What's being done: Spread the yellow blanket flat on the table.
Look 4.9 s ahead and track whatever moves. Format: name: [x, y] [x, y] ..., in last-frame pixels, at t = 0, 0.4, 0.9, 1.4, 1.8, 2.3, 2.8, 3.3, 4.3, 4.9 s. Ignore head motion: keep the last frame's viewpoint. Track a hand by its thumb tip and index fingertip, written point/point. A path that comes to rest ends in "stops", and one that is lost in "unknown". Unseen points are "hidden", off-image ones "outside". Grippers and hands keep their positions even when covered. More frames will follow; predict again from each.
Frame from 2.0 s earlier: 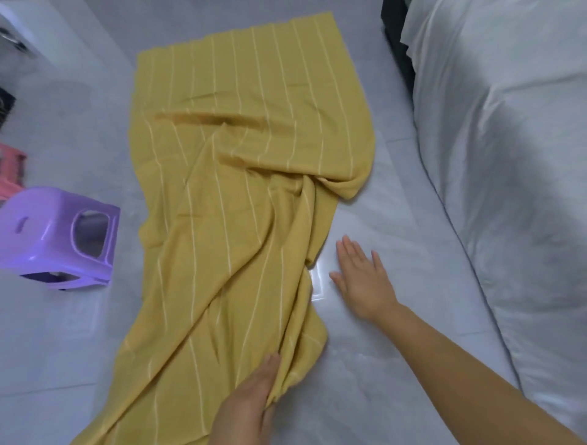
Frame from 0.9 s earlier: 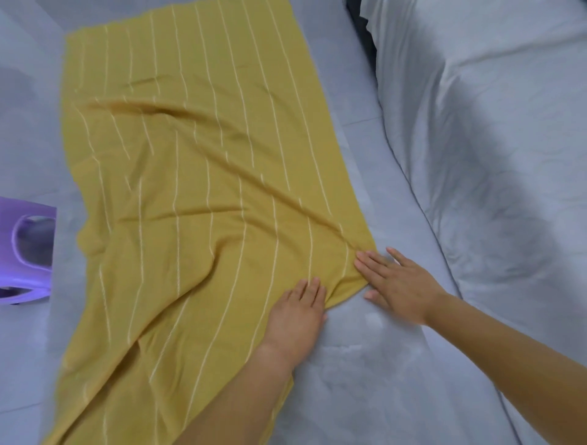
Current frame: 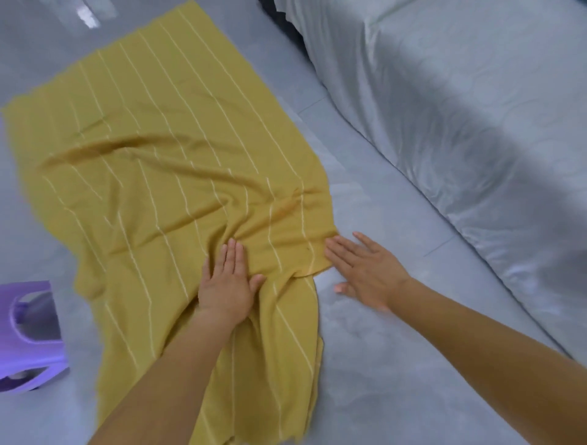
yellow striped fringed blanket: [188, 229] [176, 247] [164, 282] [135, 296] [183, 367] [298, 411] [300, 423] [304, 405] [316, 376] [349, 379]
left hand: [262, 268]/[237, 240] [315, 375]/[284, 331] [246, 380]/[264, 375] [233, 397]/[219, 440] outside/[482, 359] outside outside outside/[485, 431] [468, 396]/[465, 391] [513, 378]/[509, 378]
right hand: [334, 282]/[330, 243] [336, 397]/[343, 385] [293, 385]/[311, 340] [283, 397]/[287, 402] outside outside outside outside outside outside

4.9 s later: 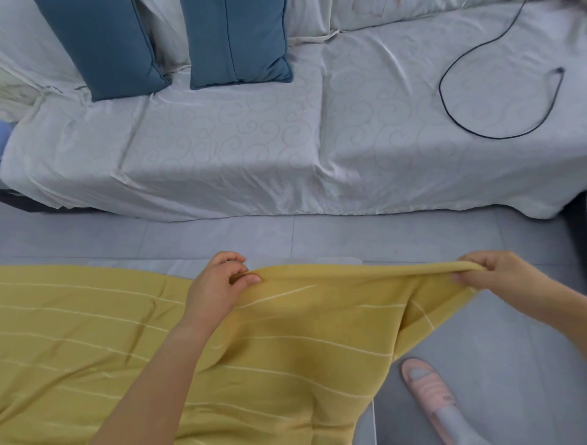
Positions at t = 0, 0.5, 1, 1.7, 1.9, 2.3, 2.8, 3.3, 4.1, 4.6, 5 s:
yellow striped fringed blanket: [147, 358] [190, 343] [214, 346] [139, 387] [136, 386] [120, 388] [111, 406] [121, 411] stops
left hand: [259, 276]/[249, 280] [305, 251]/[295, 254] [309, 290]/[273, 274] [247, 344]/[208, 356] [246, 345]/[207, 360] [196, 369]/[163, 388] outside outside outside outside outside
right hand: [439, 281]/[457, 282] [452, 290]/[480, 299] [411, 283]/[423, 255] [246, 313]/[240, 286] [235, 298]/[232, 269] [186, 311]/[185, 289] [193, 373]/[189, 340] [171, 392]/[156, 362] [160, 410]/[151, 382] outside [260, 438]/[256, 417]

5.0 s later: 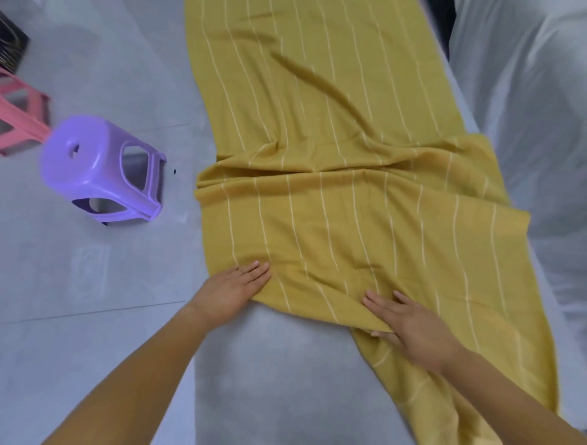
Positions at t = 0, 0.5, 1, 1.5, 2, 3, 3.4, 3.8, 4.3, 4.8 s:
yellow striped fringed blanket: [349, 170] [352, 155] [347, 161] [353, 157] [351, 145] [355, 161] [377, 162] [372, 200] [337, 326] [365, 269]
left hand: [246, 300]/[267, 275] [329, 171]/[336, 136] [370, 221]/[363, 181] [368, 225]/[368, 218] [411, 151]/[423, 94] [350, 237]/[356, 209] [297, 292]/[322, 253] outside/[212, 400] outside outside
right hand: [370, 322]/[368, 303] [452, 236]/[454, 213] [392, 241]/[408, 213] [434, 231]/[426, 227] [468, 200]/[504, 175] [446, 284]/[431, 252] [458, 351]/[409, 307] outside outside outside

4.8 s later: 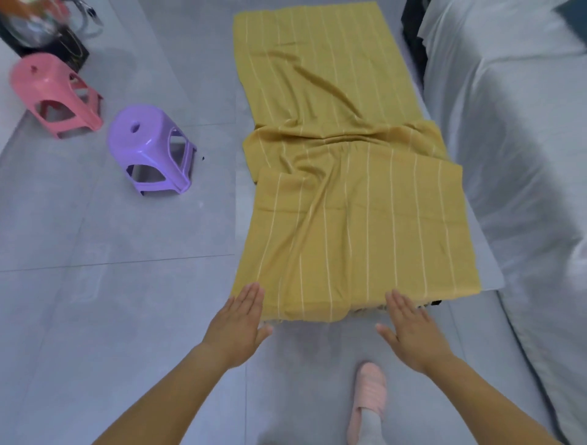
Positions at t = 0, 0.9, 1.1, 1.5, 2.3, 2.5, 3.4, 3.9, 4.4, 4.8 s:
yellow striped fringed blanket: [349, 151] [348, 145] [342, 149] [335, 156] [335, 156] [335, 156] [335, 156] [328, 176] [328, 163] [322, 164]
left hand: [271, 326]/[258, 284] [303, 264]/[269, 252] [330, 238]/[301, 213] [328, 244]/[304, 218] [233, 114]/[248, 105] [275, 104]/[293, 93] [345, 76]/[364, 82] [345, 90]/[373, 90] [345, 76]/[371, 81] [343, 60]/[369, 64]
right hand: [382, 323]/[392, 288] [426, 257]/[444, 238] [378, 223]/[391, 203] [379, 239]/[387, 211] [289, 173]/[321, 169] [314, 183]/[342, 187] [294, 66]/[313, 91] [292, 109]/[299, 121] [290, 66]/[291, 91] [286, 47]/[283, 88]

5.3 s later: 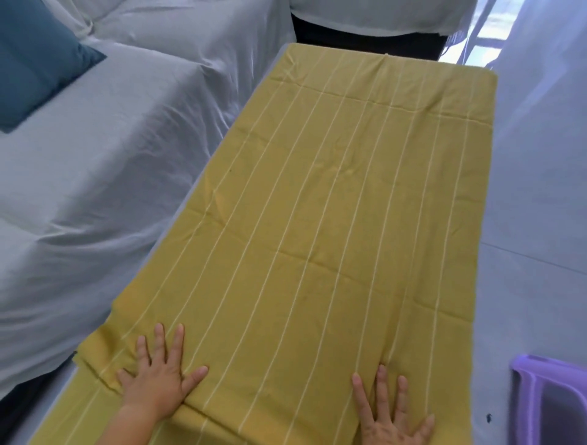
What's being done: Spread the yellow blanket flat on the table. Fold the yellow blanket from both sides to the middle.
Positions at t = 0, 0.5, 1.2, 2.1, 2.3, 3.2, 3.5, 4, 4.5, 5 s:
yellow striped fringed blanket: [316, 266] [311, 288] [339, 172] [339, 172] [339, 172] [339, 172] [339, 172] [345, 156] [331, 190] [318, 229]
left hand: [207, 363]/[175, 325] [195, 395]/[160, 356] [241, 391]/[184, 366] [419, 129]/[375, 125] [433, 90]/[399, 95] [426, 53]/[411, 82] [433, 65]/[437, 86] [407, 108]/[428, 138] [400, 153]/[429, 187] [381, 206]/[411, 249]

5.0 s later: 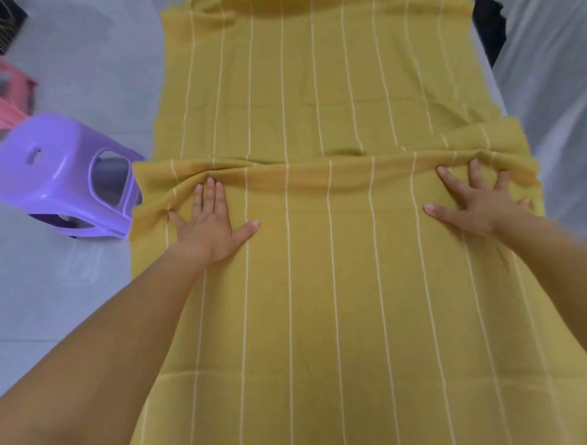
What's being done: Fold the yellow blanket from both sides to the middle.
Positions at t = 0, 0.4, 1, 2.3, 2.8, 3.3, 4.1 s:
yellow striped fringed blanket: [326, 170] [330, 180] [338, 205] [341, 248] [339, 243] [341, 263] [337, 186]
left hand: [260, 220]/[219, 182] [260, 218]/[219, 183] outside/[196, 396] outside outside outside [152, 306]/[157, 281]
right hand: [425, 208]/[440, 170] [407, 202]/[430, 162] outside/[525, 371] outside/[543, 443] outside outside [577, 333]/[559, 303]

